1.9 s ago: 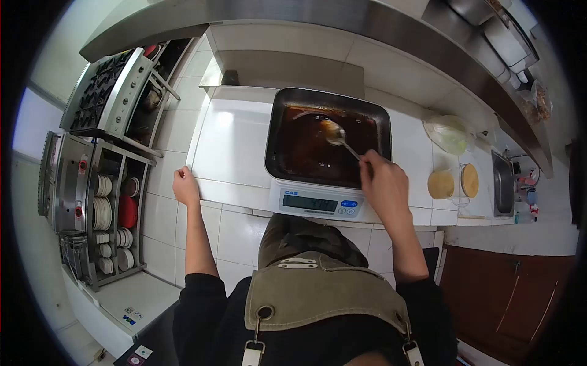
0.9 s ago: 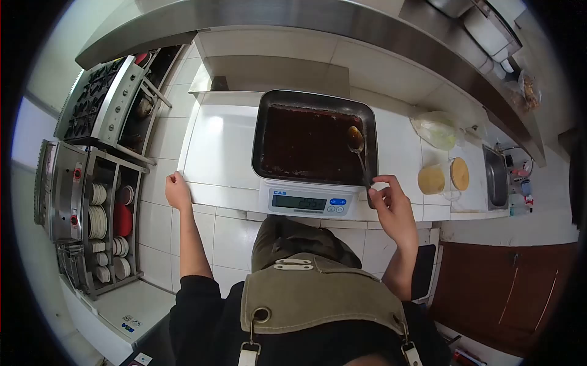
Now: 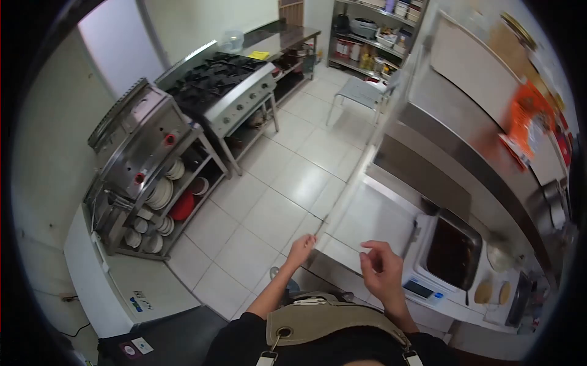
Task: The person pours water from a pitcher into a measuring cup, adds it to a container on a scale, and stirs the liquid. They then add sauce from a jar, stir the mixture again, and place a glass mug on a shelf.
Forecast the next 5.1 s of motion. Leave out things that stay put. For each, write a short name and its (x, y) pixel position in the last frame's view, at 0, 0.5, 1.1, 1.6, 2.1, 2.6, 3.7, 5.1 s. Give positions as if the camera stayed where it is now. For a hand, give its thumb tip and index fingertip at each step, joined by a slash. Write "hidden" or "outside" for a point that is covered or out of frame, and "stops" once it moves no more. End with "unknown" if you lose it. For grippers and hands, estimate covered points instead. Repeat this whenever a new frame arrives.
clear plastic measuring cup: (223, 46) (223, 46) (223, 46) (223, 46) (223, 46) (225, 46) (233, 32) (241, 9)
lidded plastic water pitcher: (233, 42) (233, 42) (233, 42) (233, 42) (233, 42) (233, 42) (256, 35) outside
left hand: (313, 239)/(313, 240) (202, 293)/(201, 299) (225, 153)/(225, 157) (252, 71)/(256, 72) (232, 44)/(230, 46) (229, 46)/(230, 50) (221, 29)/(227, 29) (230, 9)/(232, 11)
right hand: (362, 256)/(365, 246) (255, 167)/(253, 160) (275, 65)/(273, 61) (274, 30)/(272, 28) (260, 23)/(258, 22) (242, 32)/(242, 33) (263, 24)/(264, 26) outside

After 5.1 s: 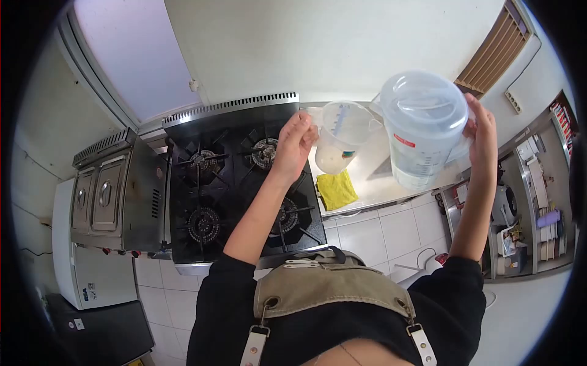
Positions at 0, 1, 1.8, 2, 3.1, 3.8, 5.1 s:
clear plastic measuring cup: (341, 136) (354, 124) (351, 122) (351, 122) (349, 122) (343, 119) (344, 112)
lidded plastic water pitcher: (422, 130) (427, 118) (426, 120) (425, 121) (425, 125) (409, 123) (407, 111)
left hand: (305, 116)/(307, 126) (332, 101)/(332, 109) (323, 98)/(322, 109) stops
right hand: (468, 93)/(462, 110) (455, 62)/(459, 86) (454, 64)/(459, 88) (454, 65)/(459, 89) (455, 70)/(465, 97) (444, 85)/(446, 100) (433, 67)/(438, 88)

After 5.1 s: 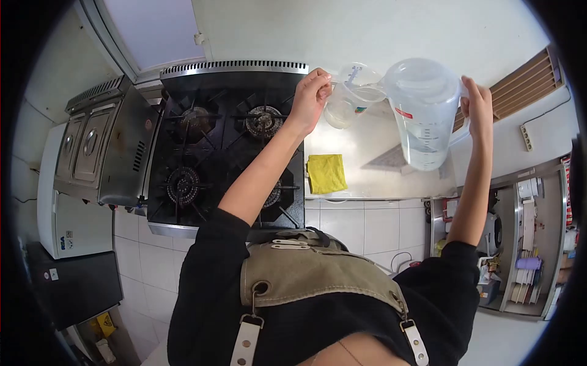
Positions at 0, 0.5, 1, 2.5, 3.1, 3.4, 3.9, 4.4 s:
clear plastic measuring cup: (352, 95) (323, 81) (235, 111) hidden hidden hidden hidden hidden
lidded plastic water pitcher: (423, 113) (375, 109) (335, 99) hidden hidden hidden hidden hidden
left hand: (328, 77)/(325, 83) (292, 69)/(289, 79) (197, 128)/(202, 136) unknown
right hand: (465, 76)/(464, 99) (418, 99)/(411, 102) (363, 89)/(357, 88) (48, 234)/(46, 229) (58, 310)/(54, 310) unknown

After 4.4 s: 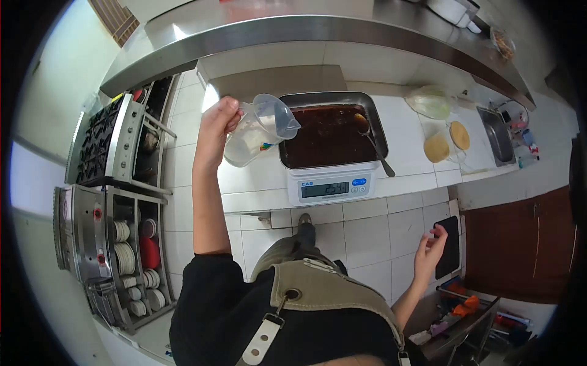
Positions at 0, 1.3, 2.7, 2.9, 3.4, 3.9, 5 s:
metal spoon: (373, 143) (373, 143) (339, 147) (350, 157) (370, 148) (376, 139) (336, 136)
clear plastic measuring cup: (260, 131) (278, 115) (279, 116) (279, 117) (279, 118) (275, 111) (221, 135)
left hand: (234, 99)/(240, 110) (278, 99)/(271, 108) (278, 101)/(268, 109) (281, 104)/(271, 112) (291, 106)/(277, 110) (304, 135)/(292, 128) (185, 148)/(195, 154)
right hand: (426, 237)/(437, 226) (414, 163)/(414, 155) (365, 163)/(360, 155) (382, 173)/(375, 165) (399, 164)/(398, 162) (403, 150)/(404, 153) (361, 125)/(363, 126)

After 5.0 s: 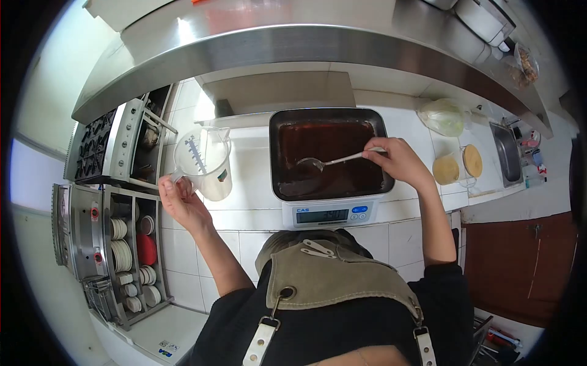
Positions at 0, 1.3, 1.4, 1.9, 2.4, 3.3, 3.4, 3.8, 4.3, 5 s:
metal spoon: (338, 161) (384, 165) (380, 156) (361, 159) (350, 164) (376, 175) (377, 184) (325, 187) (331, 152) (357, 183)
clear plastic measuring cup: (205, 164) (192, 163) (195, 161) (197, 163) (196, 166) (192, 170) (191, 171) (190, 172) (189, 175) (199, 166)
left hand: (165, 180)/(177, 185) (152, 182)/(165, 186) (154, 180)/(167, 185) (157, 181)/(169, 187) (156, 183)/(167, 185) (155, 187)/(167, 190) (153, 188)/(165, 191) (153, 188)/(165, 192) (152, 192)/(164, 196) (161, 180)/(172, 183)
right hand: (367, 154)/(370, 154) (414, 170)/(418, 172) (409, 162)/(413, 164) (393, 167)/(396, 169) (385, 171)/(388, 172) (409, 182)/(412, 180) (410, 187)/(413, 185) (355, 199)/(357, 192) (355, 171)/(357, 168) (390, 195)/(391, 193)

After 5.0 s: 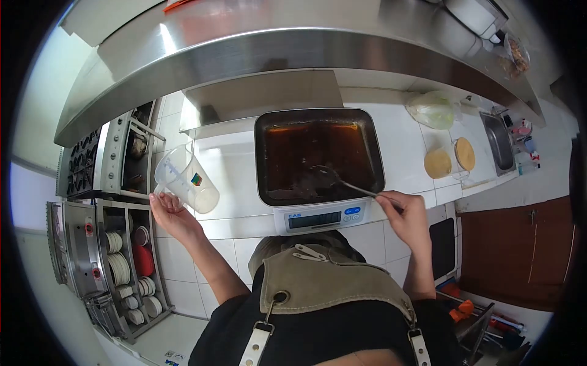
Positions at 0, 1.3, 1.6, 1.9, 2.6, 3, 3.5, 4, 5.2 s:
metal spoon: (349, 185) (329, 136) (313, 143) (330, 175) (376, 156) (344, 140) (327, 172) (326, 182) (323, 169)
clear plastic measuring cup: (186, 179) (183, 189) (179, 192) (184, 185) (193, 177) (188, 185) (181, 192) (184, 191) (188, 187)
left hand: (149, 196)/(160, 198) (147, 208)/(159, 210) (143, 212)/(156, 214) (147, 203)/(158, 203) (154, 194)/(163, 192) (150, 202)/(161, 202) (146, 210)/(157, 210) (148, 209)/(160, 210) (153, 204)/(165, 210)
right hand: (382, 197)/(383, 195) (358, 142)/(359, 141) (340, 143)/(342, 139) (364, 173)/(364, 170) (403, 172)/(404, 171) (374, 144)/(372, 143) (360, 169)/(358, 170) (362, 171)/(359, 178) (355, 180)/(357, 178)

